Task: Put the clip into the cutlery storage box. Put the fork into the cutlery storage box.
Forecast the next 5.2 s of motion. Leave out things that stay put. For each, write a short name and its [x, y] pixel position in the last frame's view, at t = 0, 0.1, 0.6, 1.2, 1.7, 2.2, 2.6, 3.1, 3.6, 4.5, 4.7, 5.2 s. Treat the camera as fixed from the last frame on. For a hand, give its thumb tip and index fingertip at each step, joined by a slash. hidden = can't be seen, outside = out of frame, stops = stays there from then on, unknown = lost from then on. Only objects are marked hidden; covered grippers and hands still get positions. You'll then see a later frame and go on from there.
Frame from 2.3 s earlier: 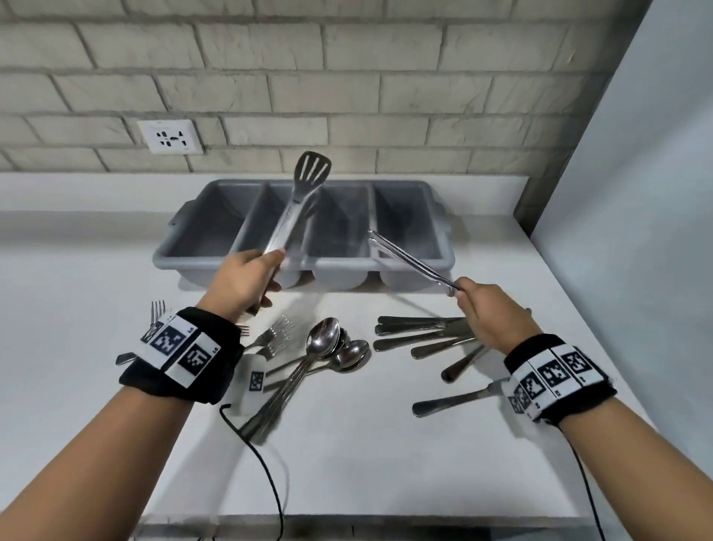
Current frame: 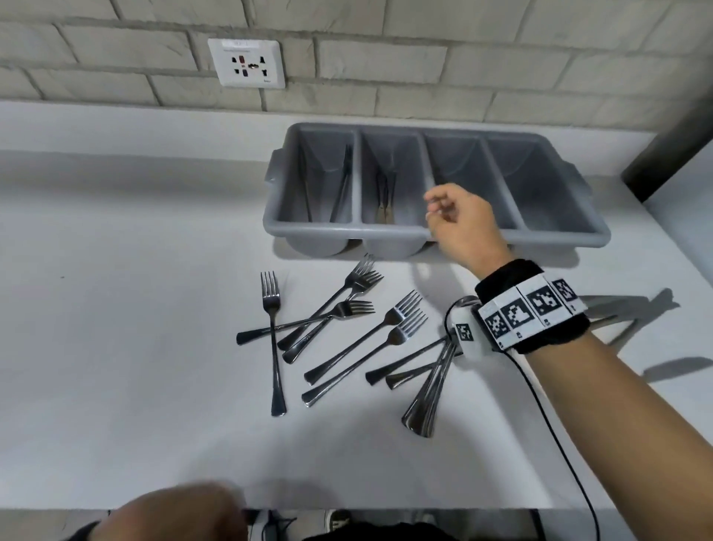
bunch of metal forks: [332, 329] [332, 329] [367, 318] [344, 299] [306, 301] [305, 301] [326, 291] [348, 283] [308, 275] [341, 266] [359, 216] [468, 146]

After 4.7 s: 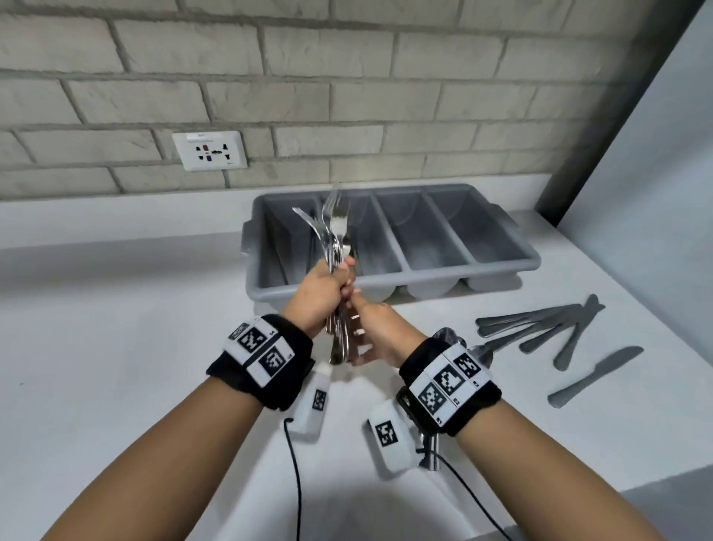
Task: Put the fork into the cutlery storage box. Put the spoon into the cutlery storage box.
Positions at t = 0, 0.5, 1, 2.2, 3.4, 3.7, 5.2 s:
bunch of metal forks: [336, 273] [412, 205] [406, 222] [408, 243] stops
bunch of metal spoons: [430, 446] [430, 446] [430, 446] [421, 373] [446, 323] [465, 311] [467, 223]
left hand: [345, 266]/[355, 266] [433, 218]/[441, 212] [424, 232]/[418, 240] [428, 389]/[415, 378] [434, 349]/[445, 347] [459, 328]/[473, 307] [480, 238]/[475, 244]
right hand: [341, 293]/[331, 314] [434, 244]/[432, 242] [430, 246]/[423, 256] [445, 351]/[449, 347] [459, 313]/[454, 300] [486, 287]/[478, 265] [476, 235]/[471, 237]

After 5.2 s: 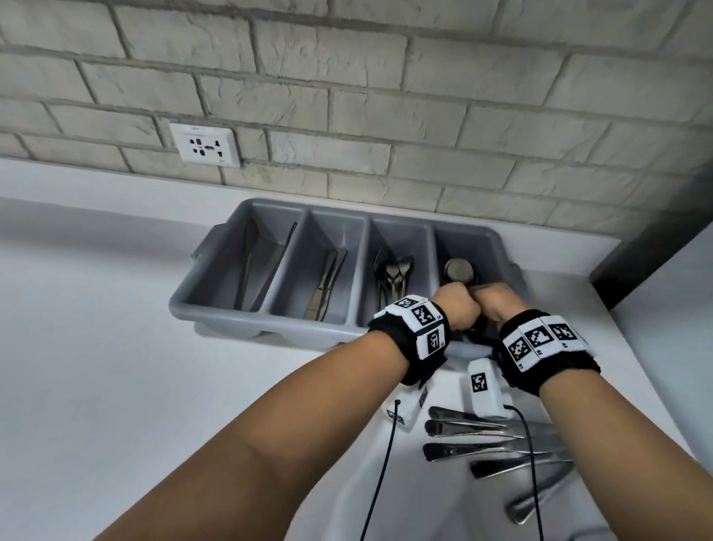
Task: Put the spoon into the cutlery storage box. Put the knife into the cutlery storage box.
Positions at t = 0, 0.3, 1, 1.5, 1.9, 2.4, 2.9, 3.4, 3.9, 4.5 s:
bunch of table knives: [496, 444] [496, 444] [561, 467] [566, 478] [562, 476] [561, 475] [584, 487] [582, 494] [583, 505] [547, 379]
left hand: [465, 307]/[463, 310] [477, 314]/[471, 316] [537, 476]/[508, 419] [524, 478]/[519, 439] [521, 475]/[513, 435] [499, 462]/[505, 448] [541, 499]/[550, 460] [544, 483]/[535, 463] [545, 486]/[539, 474] [528, 392]/[536, 396]
right hand: [470, 299]/[470, 298] [482, 301]/[478, 300] [604, 528]/[591, 461] outside/[616, 539] [615, 515]/[614, 452] [615, 504]/[627, 490] [613, 503]/[605, 472] [608, 512]/[602, 498] [603, 526]/[605, 510] [632, 406]/[625, 384]

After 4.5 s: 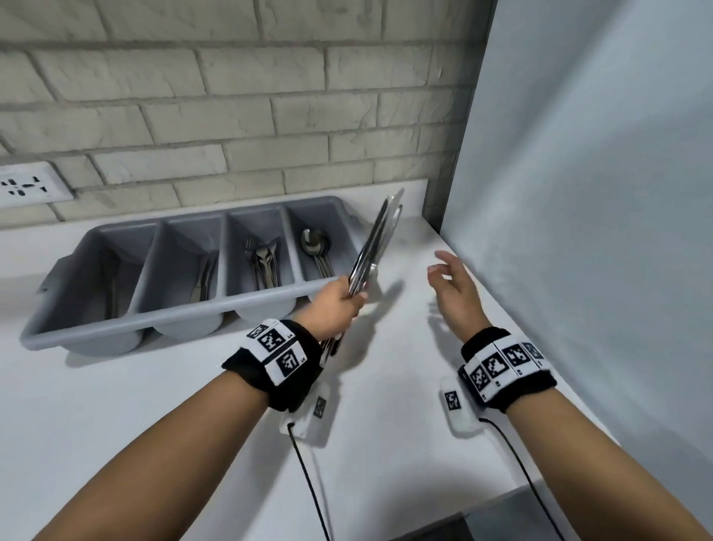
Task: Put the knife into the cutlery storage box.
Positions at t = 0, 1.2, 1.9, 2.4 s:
bunch of table knives: [362, 271] [165, 243] [179, 257] [174, 272]
left hand: [363, 290]/[368, 290] [187, 259]/[188, 252] [184, 262]/[187, 272] [172, 252]/[173, 264]
right hand: [425, 272]/[421, 261] [177, 286]/[176, 293] [185, 290]/[174, 290] [174, 278]/[173, 285]

